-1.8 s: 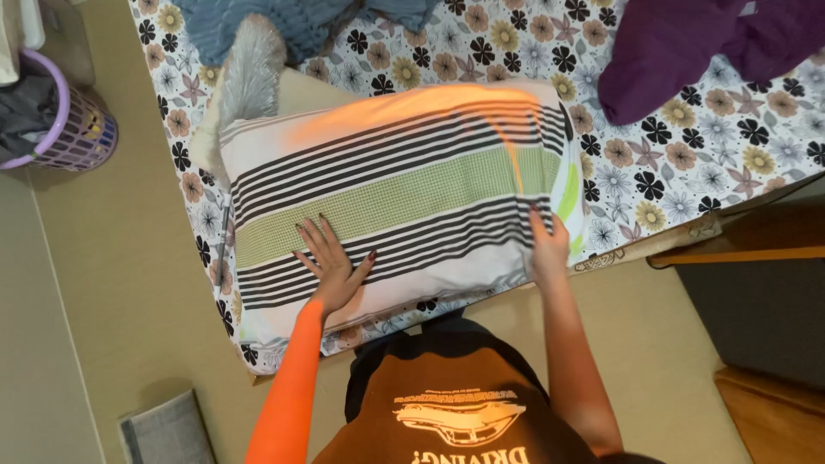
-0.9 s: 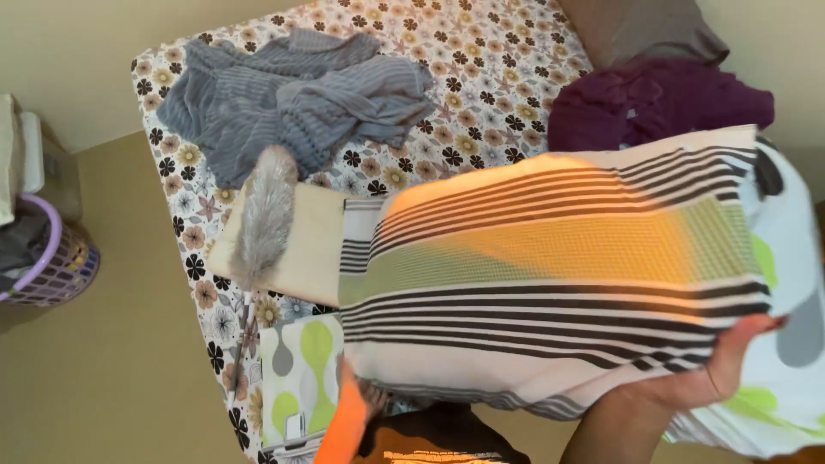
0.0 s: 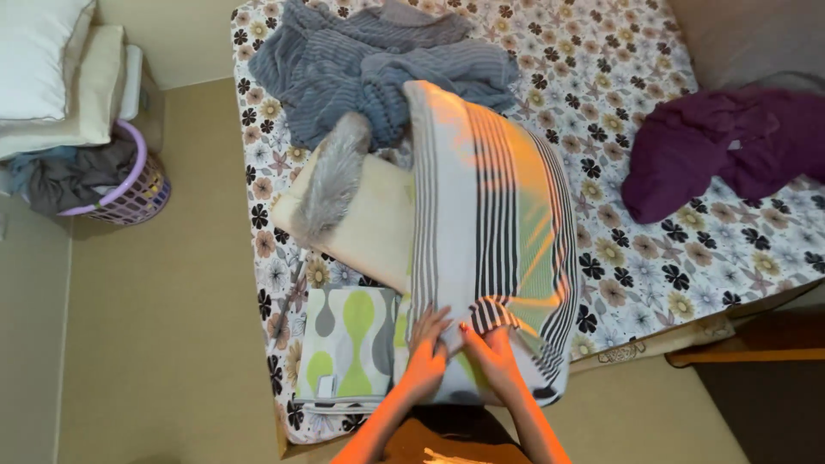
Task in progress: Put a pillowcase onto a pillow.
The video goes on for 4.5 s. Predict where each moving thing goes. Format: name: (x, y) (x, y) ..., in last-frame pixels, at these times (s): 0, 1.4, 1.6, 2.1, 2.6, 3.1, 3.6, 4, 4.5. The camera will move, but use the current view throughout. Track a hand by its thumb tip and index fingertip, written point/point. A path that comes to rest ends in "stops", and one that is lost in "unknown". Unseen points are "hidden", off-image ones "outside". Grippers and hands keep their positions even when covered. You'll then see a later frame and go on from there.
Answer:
striped green, black and white pillowcase: (490, 245) (488, 250) (494, 256) (486, 259) (491, 267) (487, 272) (484, 256) (474, 238) (456, 223)
left hand: (442, 346)/(454, 322) (403, 359)/(394, 345) (433, 371)/(412, 343) (421, 364)/(396, 346) (409, 370)/(401, 372) (413, 376)/(416, 371) (406, 346)/(412, 328) (406, 312)/(417, 290) (368, 300)/(366, 294)
right hand: (471, 330)/(476, 310) (419, 376)/(426, 354) (431, 399)/(423, 372) (417, 401)/(409, 374) (416, 387)/(409, 377) (402, 398)/(399, 386) (451, 340)/(454, 314) (477, 262)/(489, 239) (417, 241)/(410, 230)

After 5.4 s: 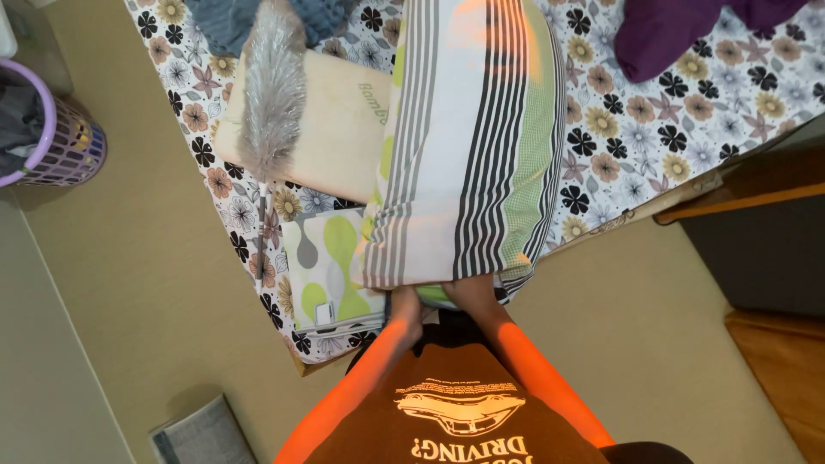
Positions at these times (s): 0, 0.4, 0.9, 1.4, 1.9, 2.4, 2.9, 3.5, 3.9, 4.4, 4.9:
striped green, black and white pillowcase: (470, 148) (466, 164) (492, 134) (451, 139) (469, 126) (462, 105) (471, 83) (474, 74) (467, 75) (459, 86) (442, 90)
white pillow: hidden hidden (509, 279) (445, 281) (465, 263) (418, 188) (372, 172) (392, 157) (394, 154) (397, 180) (376, 209)
left hand: (411, 274)/(423, 273) (461, 302)/(444, 285) (464, 281)/(459, 265) (439, 280)/(460, 282) (444, 271)/(442, 265) (428, 237)/(423, 237) (419, 221)/(445, 209) (429, 225)/(443, 211) (432, 218)/(437, 200) (439, 241)/(429, 220) (387, 249)/(378, 230)
right hand: (434, 275)/(441, 250) (445, 247)/(448, 234) (537, 186)/(549, 168) (423, 285)/(436, 258) (502, 292)/(523, 269) (492, 239)/(518, 245) (438, 203)/(454, 204) (482, 223)/(494, 216) (471, 209)/(482, 213) (455, 232)/(461, 233) (468, 232)/(455, 265)

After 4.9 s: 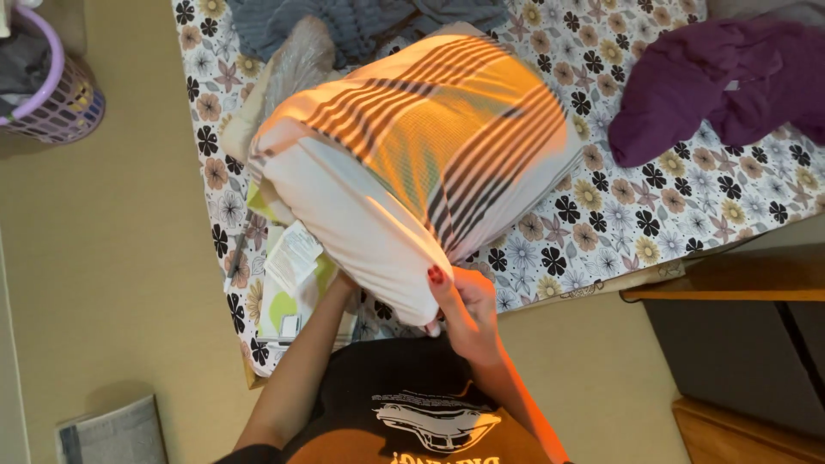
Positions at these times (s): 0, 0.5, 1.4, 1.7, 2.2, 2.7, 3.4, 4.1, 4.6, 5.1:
striped green, black and white pillowcase: (445, 135) (453, 164) (523, 167) (537, 170) (519, 162) (489, 177) (499, 191) (506, 188) (506, 173) (498, 177)
white pillow: (361, 229) (394, 280) (451, 313) (465, 308) (476, 279) (394, 299) (373, 296) (401, 264) (375, 237) (340, 240)
left hand: (364, 267)/(359, 247) (338, 222)/(315, 177) (430, 238)/(446, 173) (435, 197)/(451, 161) (456, 148)/(456, 147) (369, 206)/(363, 194) (407, 360)/(418, 344) (405, 318)/(413, 315) (314, 264)/(324, 257) (352, 317)/(310, 307)
right hand: (439, 275)/(421, 301) (460, 309)/(465, 316) (447, 274)/(454, 244) (465, 310)/(462, 288) (484, 363)/(480, 352) (514, 310)/(542, 283) (440, 340)/(450, 340) (483, 331)/(496, 348) (501, 274)/(504, 289) (490, 291)/(458, 299)

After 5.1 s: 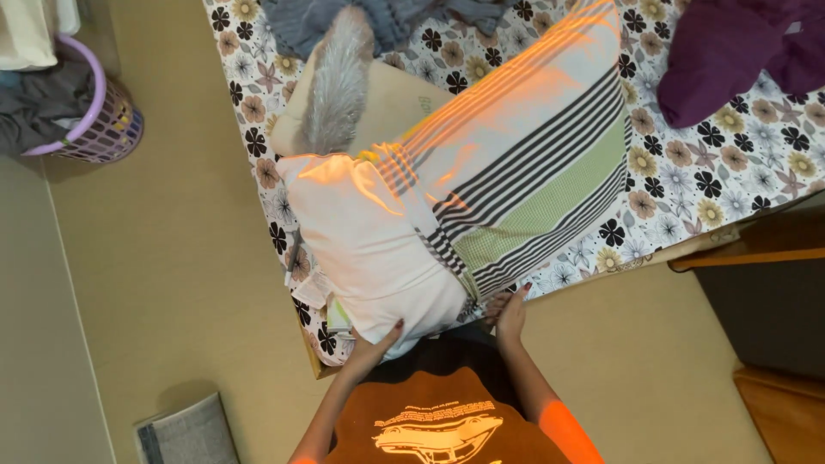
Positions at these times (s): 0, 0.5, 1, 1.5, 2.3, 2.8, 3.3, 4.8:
striped green, black and white pillowcase: (522, 174) (513, 156) (533, 139) (534, 150) (502, 173) (507, 168) (525, 162) (507, 173)
white pillow: (374, 251) (382, 221) (413, 186) (414, 183) (379, 260) (383, 259) (384, 238) (349, 205)
left hand: (394, 326)/(351, 319) (399, 288)/(388, 275) (427, 243)/(405, 227) (438, 246)/(421, 236) (342, 180)/(322, 188) (345, 205)/(344, 205) (383, 232)/(362, 246) (369, 260)/(355, 257)
right hand: (527, 287)/(493, 298) (520, 261)/(500, 276) (557, 225)/(552, 245) (576, 220)/(566, 241) (507, 222)/(511, 233) (427, 144)/(424, 143) (483, 81)/(485, 89) (538, 232)/(513, 247)

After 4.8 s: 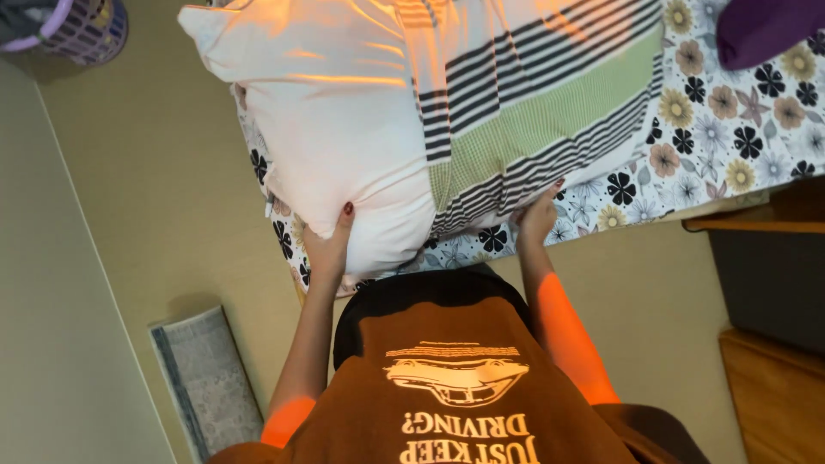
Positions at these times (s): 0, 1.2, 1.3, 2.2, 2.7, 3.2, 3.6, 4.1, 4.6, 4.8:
striped green, black and white pillowcase: (535, 110) (507, 128) (509, 125) (523, 99) (537, 87) (521, 73) (509, 94) (503, 87) (526, 89) (539, 90)
white pillow: (335, 135) (312, 122) (306, 135) (307, 127) (332, 141) (329, 149) (323, 169) (333, 185) (330, 174) (344, 172)
left hand: (349, 207)/(337, 200) (289, 199)/(279, 211) (305, 224)/(299, 229) (340, 204)/(367, 227) (390, 203)/(400, 229) (363, 206)/(379, 234) (360, 266)/(350, 295) (330, 60)/(322, 73) (388, 92)/(371, 112) (402, 125)/(381, 140)
right hand: (559, 187)/(527, 200) (516, 222)/(485, 232) (513, 224)/(491, 231) (532, 185)/(512, 215) (625, 114)/(602, 158) (655, 73)/(628, 114) (587, 169)/(584, 184) (435, 30)/(455, 6) outside outside

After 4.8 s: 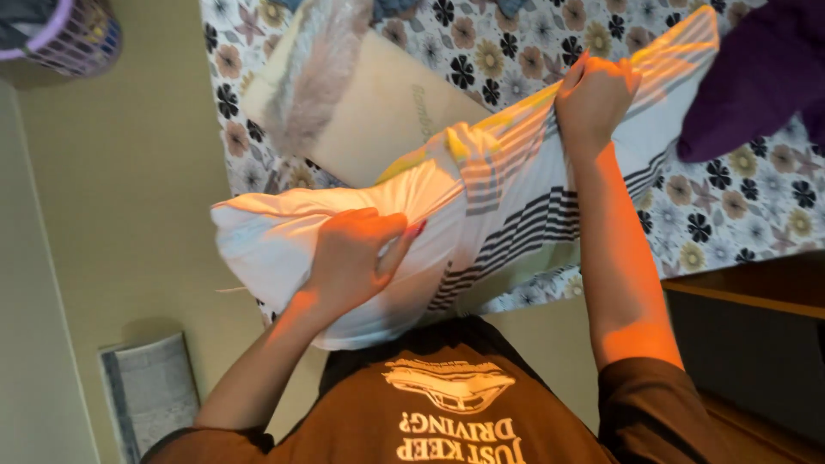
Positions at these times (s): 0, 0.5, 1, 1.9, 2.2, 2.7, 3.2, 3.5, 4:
striped green, black and white pillowcase: (548, 174) (545, 192) (527, 194) (568, 208) (562, 198) (558, 185) (583, 185) (588, 169) (561, 172)
white pillow: (348, 258) (337, 239) (333, 234) (387, 255) (382, 259) (376, 227) (376, 216) (367, 217) (325, 223)
left hand: (415, 238)/(391, 248) (330, 237)/(303, 208) (302, 240)/(276, 241) (285, 235)/(284, 253) (301, 305)/(289, 304) (328, 308)/(312, 295) (233, 273)/(265, 236) (210, 257)/(249, 226) (285, 340)/(326, 370)
right hand: (578, 61)/(576, 82) (493, 170)/(516, 149) (511, 222)/(513, 221) (630, 199)/(632, 194) (623, 232)/(622, 226) (555, 275)/(536, 265) (674, 250)/(645, 266) (714, 206)/(680, 223) (606, 246)/(580, 261)

